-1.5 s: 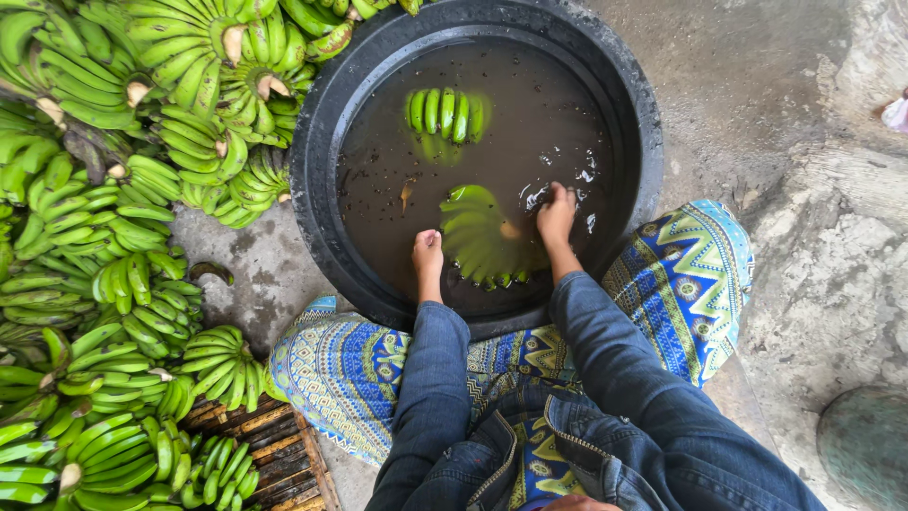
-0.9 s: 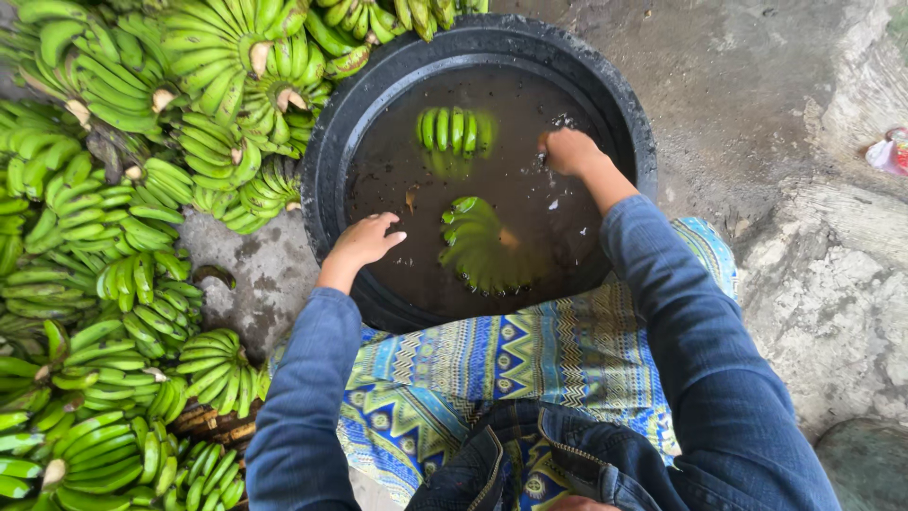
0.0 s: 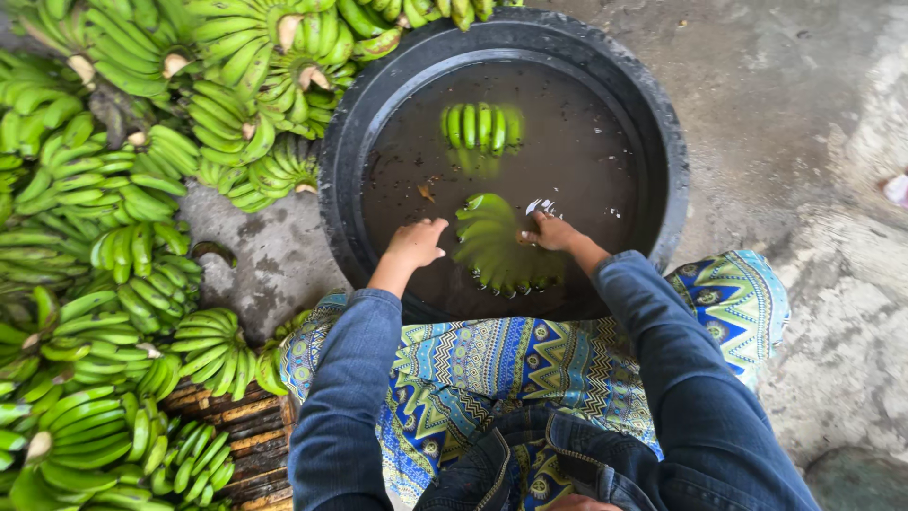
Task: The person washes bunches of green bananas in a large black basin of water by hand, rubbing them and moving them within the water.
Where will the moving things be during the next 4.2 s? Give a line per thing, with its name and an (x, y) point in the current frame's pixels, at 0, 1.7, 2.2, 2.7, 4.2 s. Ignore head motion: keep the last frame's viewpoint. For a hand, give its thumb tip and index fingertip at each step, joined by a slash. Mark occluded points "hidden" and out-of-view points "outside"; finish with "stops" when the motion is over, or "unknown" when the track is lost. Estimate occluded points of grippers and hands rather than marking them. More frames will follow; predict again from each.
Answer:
large fan-shaped green banana bunch: (504, 246) (445, 143) hidden hidden hidden
small green banana bunch: (481, 132) (481, 132) (481, 132) (481, 132) (479, 174)
left hand: (440, 254)/(442, 225) (436, 256)/(417, 245) (438, 248)/(421, 236) stops
right hand: (517, 236)/(530, 209) (461, 90)/(472, 66) (265, 56)/(220, 6) (519, 192)/(513, 188) (472, 214)/(471, 190)

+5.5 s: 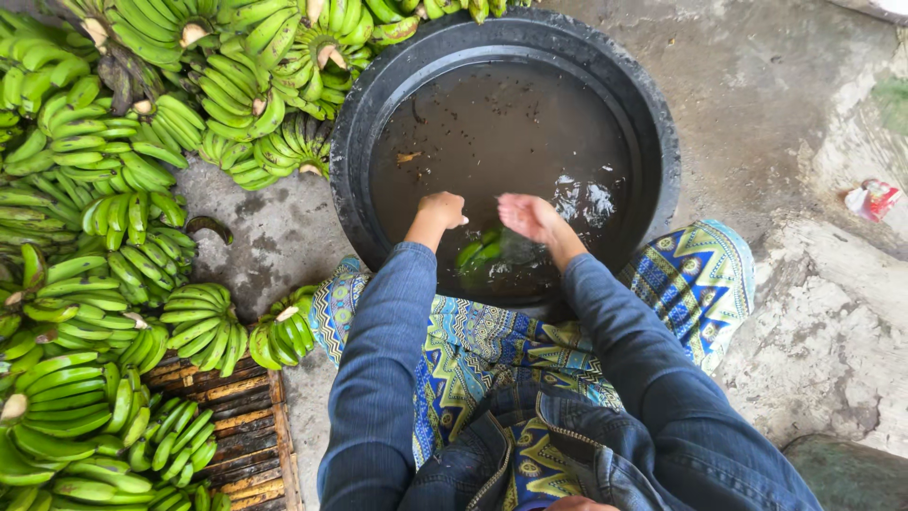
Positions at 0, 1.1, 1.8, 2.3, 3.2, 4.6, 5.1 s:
small green banana bunch: (490, 253) (490, 253) (498, 237) (501, 222) (507, 195) (497, 203) (492, 202)
left hand: (466, 221)/(458, 209) (477, 207)/(478, 192) (457, 245)/(441, 224) (463, 228)/(458, 226) (479, 225)/(462, 215) (465, 214)/(483, 214) (490, 230)/(487, 229)
right hand: (516, 195)/(503, 196) (503, 198)/(498, 184) (507, 225)/(516, 210) (531, 210)/(543, 216) (491, 236)/(499, 218) (511, 220)/(517, 215) (510, 222)/(511, 219)

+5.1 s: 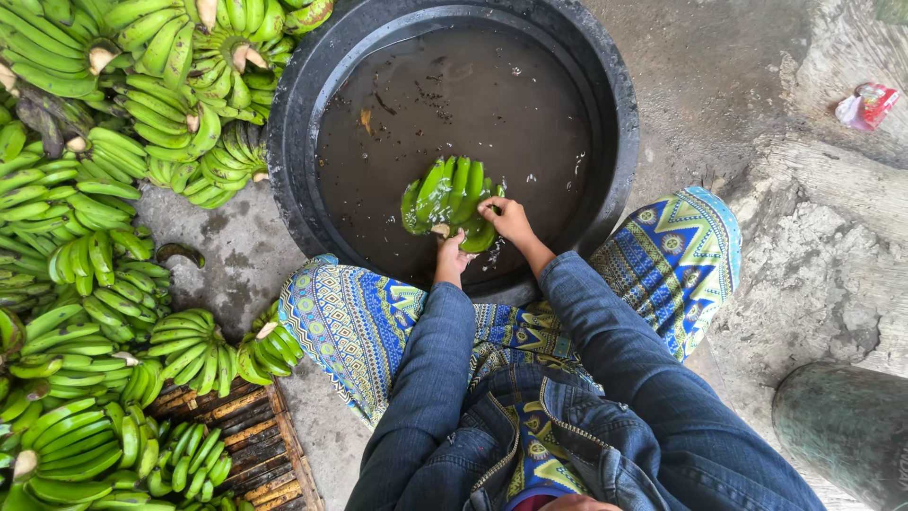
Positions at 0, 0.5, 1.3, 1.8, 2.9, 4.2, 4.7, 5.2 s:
small green banana bunch: (453, 202) (461, 203) (470, 207) (469, 199) (469, 206) (475, 213) (459, 207) (464, 200)
left hand: (465, 221)/(462, 219) (468, 224)/(455, 216) (467, 228)/(460, 219) (463, 219)/(472, 226) (457, 233)/(445, 232) (445, 225)/(428, 230) (451, 223)/(420, 234) (455, 223)/(431, 228)
right hand: (482, 211)/(482, 207) (508, 190)/(523, 188) (496, 202)/(514, 196) (497, 210)/(506, 205) (501, 188)/(508, 191) (507, 191)/(515, 196) (492, 193)/(502, 189) (509, 182)/(501, 183)

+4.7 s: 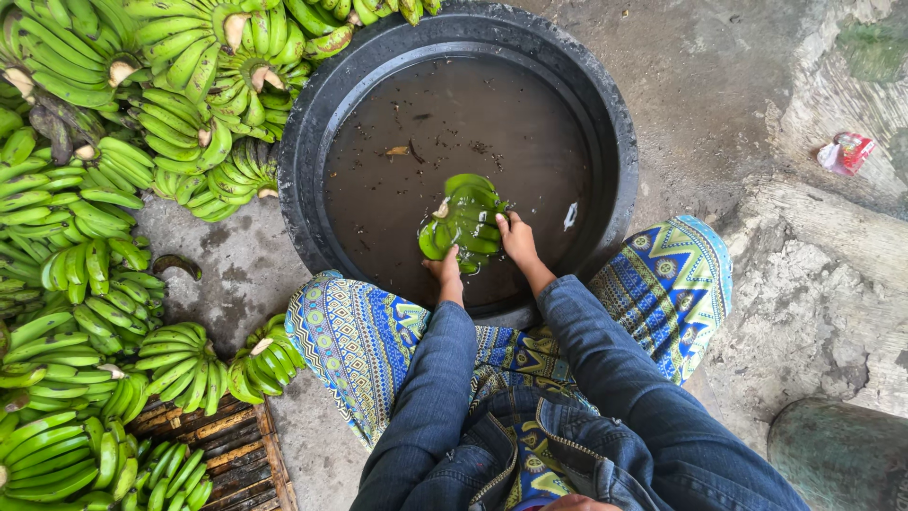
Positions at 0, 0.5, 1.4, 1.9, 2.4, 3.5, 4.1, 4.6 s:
small green banana bunch: (465, 223) (470, 217) (461, 227) (457, 235) (461, 242) (474, 232) (492, 235) (474, 238)
left hand: (456, 238)/(425, 248) (460, 238)/(436, 243) (503, 240)/(489, 218) (502, 250)/(491, 229) (504, 251)/(496, 233) (506, 247)/(501, 230) (476, 229)/(460, 223) (439, 249)/(461, 248)
right hand: (497, 211)/(507, 209) (514, 201)/(506, 203) (493, 222)/(506, 232) (490, 227)/(506, 226) (498, 218)/(500, 216) (525, 202)/(525, 200) (508, 216)/(519, 214) (494, 226)/(502, 220)

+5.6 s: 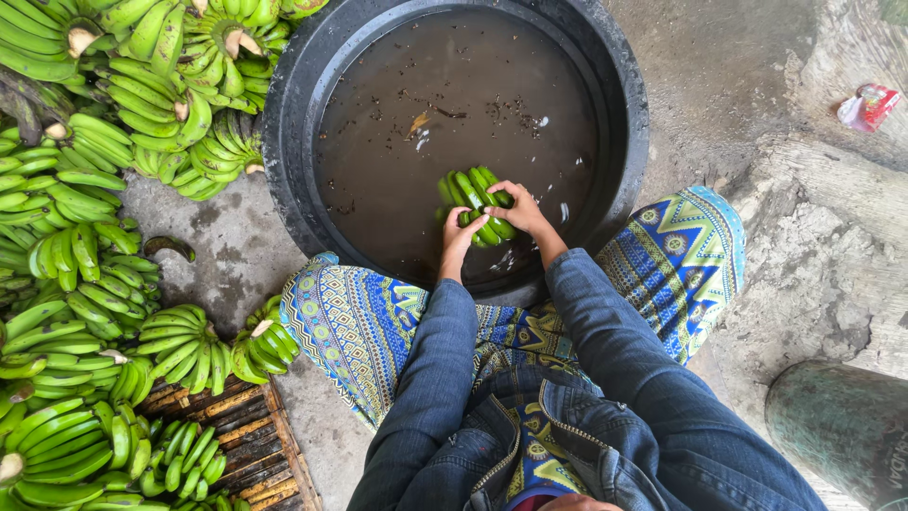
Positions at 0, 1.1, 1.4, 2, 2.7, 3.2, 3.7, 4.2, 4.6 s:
left hand: (488, 214)/(474, 206) (493, 215)/(482, 202) (492, 216)/(483, 199) (461, 203)/(470, 204) (460, 212)/(456, 201) (463, 217)/(458, 204) (470, 205)/(467, 207) (464, 204)/(467, 209) (469, 215)/(449, 202)
right hand: (487, 209)/(494, 189) (492, 190)/(491, 206) (492, 190)/(490, 206) (485, 207)/(493, 198) (500, 203)/(509, 192) (504, 207)/(509, 192) (503, 206)/(509, 191) (502, 197)/(510, 188) (479, 223)/(492, 206)

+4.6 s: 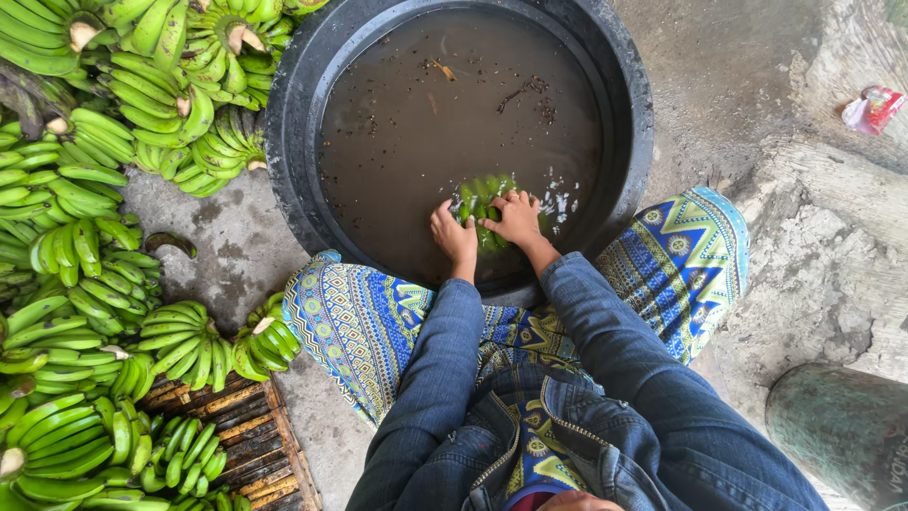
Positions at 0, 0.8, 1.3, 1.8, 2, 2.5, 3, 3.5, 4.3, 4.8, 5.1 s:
left hand: (471, 217)/(451, 204) (470, 207)/(461, 199) (468, 204)/(469, 200) (460, 220)/(454, 203) (472, 220)/(477, 201) (480, 223)/(482, 218) (468, 210)/(469, 209) (471, 204)/(465, 208) (430, 208)/(441, 218) (488, 227)/(465, 203) (493, 235)/(490, 224)
right hand: (481, 225)/(494, 208) (489, 231)/(491, 210) (482, 222)/(489, 205) (491, 215)/(496, 203) (493, 213)/(497, 202) (496, 209)/(501, 200) (493, 197)/(505, 182) (486, 202)/(515, 160) (490, 223)/(503, 189) (489, 223)/(511, 205) (488, 220)/(514, 201)

